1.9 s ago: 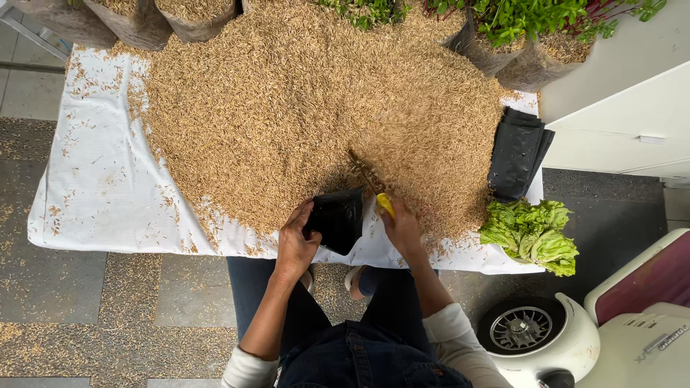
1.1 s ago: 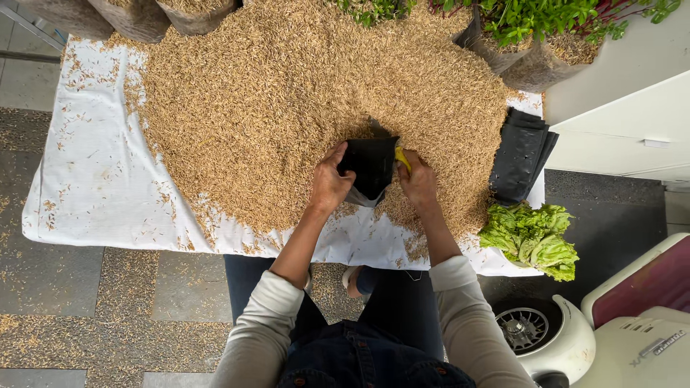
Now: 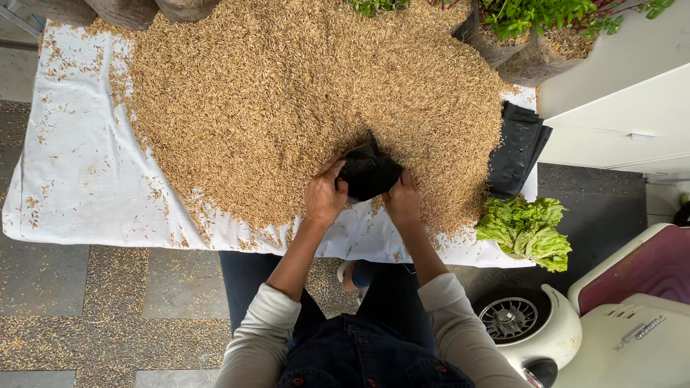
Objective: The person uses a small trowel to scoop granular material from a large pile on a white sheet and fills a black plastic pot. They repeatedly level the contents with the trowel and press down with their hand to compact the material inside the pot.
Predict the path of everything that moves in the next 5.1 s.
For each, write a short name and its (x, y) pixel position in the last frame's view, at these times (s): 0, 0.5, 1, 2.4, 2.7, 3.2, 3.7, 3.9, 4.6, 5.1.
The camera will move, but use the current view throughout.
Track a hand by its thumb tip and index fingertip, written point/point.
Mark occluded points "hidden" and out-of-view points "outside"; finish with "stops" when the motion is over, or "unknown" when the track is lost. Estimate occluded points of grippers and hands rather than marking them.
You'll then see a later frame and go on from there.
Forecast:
yellow-handled trowel: hidden (409, 173) (397, 147) (438, 168) (433, 177) (408, 143) (432, 160) (415, 162) (423, 175) (401, 148)
black plastic grow bag pot: (369, 175) (365, 172) (364, 161) (368, 173) (370, 167) (371, 159) (372, 172) (371, 167) stops
left hand: (340, 182)/(347, 165) (349, 192)/(339, 153) (345, 179)/(338, 145) (353, 189)/(347, 152) (352, 185)/(343, 147) (353, 179)/(344, 141) (354, 178)/(344, 141) (354, 180)/(344, 143) stops
right hand: (384, 190)/(391, 175) (415, 189)/(418, 178) (401, 154)/(399, 147) (467, 187)/(461, 169) (442, 190)/(444, 184) (418, 151)/(417, 145) (459, 167)/(453, 157) (441, 171)/(436, 156) (445, 195)/(449, 188) (422, 171)/(422, 171)

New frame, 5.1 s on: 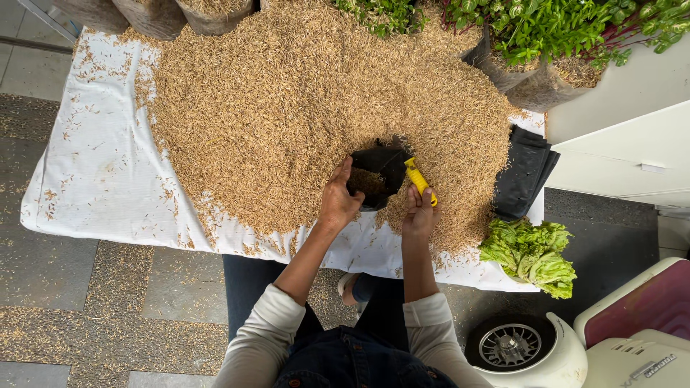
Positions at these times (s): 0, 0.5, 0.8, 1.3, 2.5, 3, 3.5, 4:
yellow-handled trowel: (410, 165) (455, 167) (418, 182) (400, 184) (443, 158) (430, 176) (424, 181) (407, 157)
left hand: (357, 195)/(351, 158) (361, 194)/(355, 158) (363, 198)/(357, 162) (361, 202)/(367, 167) (358, 193)/(354, 162) (357, 192)/(352, 161) stops
right hand: (429, 188)/(429, 189) (508, 184)/(511, 182) (449, 196)/(465, 187) (424, 190)/(430, 180) (482, 179)/(484, 180) (471, 186)/(487, 179) (463, 195)/(469, 197) (430, 171)/(432, 174)

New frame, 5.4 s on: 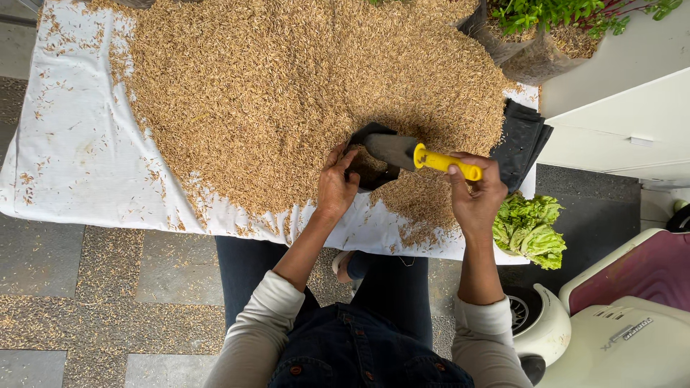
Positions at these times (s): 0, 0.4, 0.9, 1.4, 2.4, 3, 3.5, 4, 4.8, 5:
yellow-handled trowel: (418, 155) (421, 143) (410, 126) (432, 145) (387, 128) (431, 139) (425, 155) (407, 145) (432, 136) (433, 150)
left hand: (353, 176)/(356, 152) (347, 172)/(344, 145) (349, 171)/(343, 141) stops
right hand: (451, 166)/(462, 159) (449, 164)/(456, 165) (444, 144)/(448, 147) (491, 146)/(496, 142) (414, 142)/(417, 147) (487, 146)/(489, 145) (463, 180)/(476, 176) (440, 163)/(446, 165) (491, 147)/(491, 145) (496, 157)/(502, 152)

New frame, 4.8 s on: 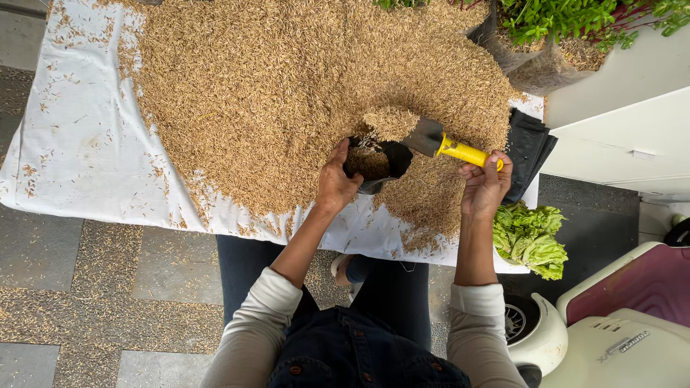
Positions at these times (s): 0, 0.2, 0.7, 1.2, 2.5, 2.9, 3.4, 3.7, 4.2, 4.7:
yellow-handled trowel: (439, 143) (440, 158) (447, 158) (399, 149) (436, 167) (412, 158) (406, 156) stops
right hand: (497, 156)/(496, 154) (502, 166)/(508, 162) (494, 177)/(502, 178) (423, 162)/(425, 166) (481, 178)/(491, 177) (427, 182)/(433, 185) (404, 171)/(404, 155) (369, 183)/(363, 184) (363, 187)/(360, 178) (370, 183)/(364, 175)

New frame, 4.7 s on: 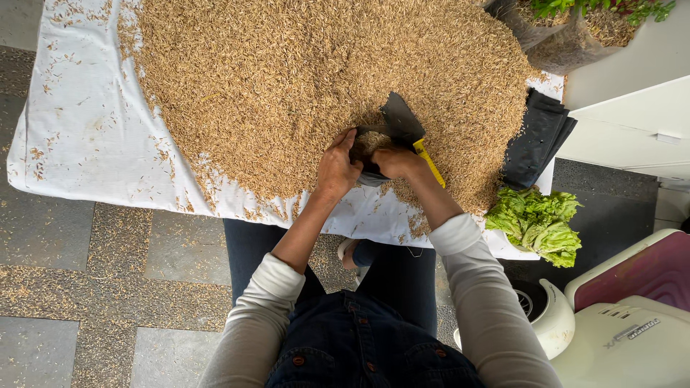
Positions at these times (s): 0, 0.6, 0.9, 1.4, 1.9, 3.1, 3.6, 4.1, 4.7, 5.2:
yellow-handled trowel: (416, 140) (420, 145) (417, 147) (416, 147) (418, 147) (421, 125) (457, 152) (464, 145) (420, 130) (430, 117)
black plastic grow bag pot: (375, 156) (383, 154) (384, 154) (376, 156) (385, 153) (379, 140) stops
left hand: (356, 163)/(355, 131) (355, 163)/(359, 138) (383, 166)/(373, 149) (409, 181)/(391, 172) (374, 149)/(372, 146) (343, 167)/(339, 165) (382, 178)/(378, 173) (362, 161)/(367, 154) (360, 163)/(355, 130) (359, 160)/(354, 125)
right hand: (377, 168)/(371, 159) (425, 173)/(431, 166) (426, 178)/(435, 166) (395, 196)/(391, 190) (427, 162)/(431, 155) (427, 151)/(430, 130) (468, 175)/(472, 151) (483, 177)/(484, 159) (431, 152)/(436, 153) (455, 140)/(456, 140)

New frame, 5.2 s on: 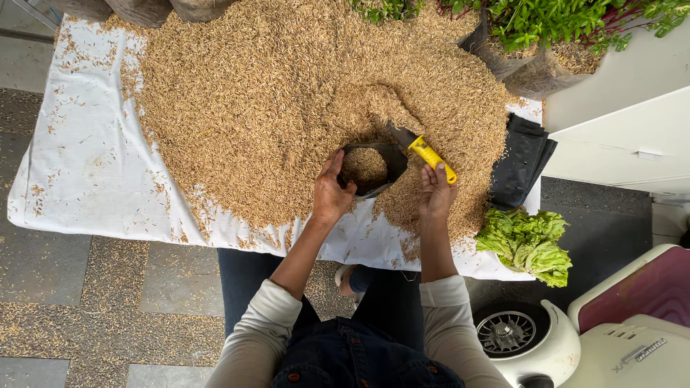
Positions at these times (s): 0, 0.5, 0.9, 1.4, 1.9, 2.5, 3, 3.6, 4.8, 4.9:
yellow-handled trowel: (415, 142) (427, 171) (395, 176) (438, 163) (392, 142) (433, 151) (454, 155) (391, 142) (399, 172) (401, 179)
right hand: (440, 163)/(442, 163) (467, 176)/(480, 165) (418, 186)/(427, 173) (475, 178)/(492, 171) (413, 161)/(418, 164) (472, 163)/(474, 164) (490, 181)/(506, 181) (411, 161)/(417, 165) (421, 192)/(433, 186) (424, 197)/(438, 189)

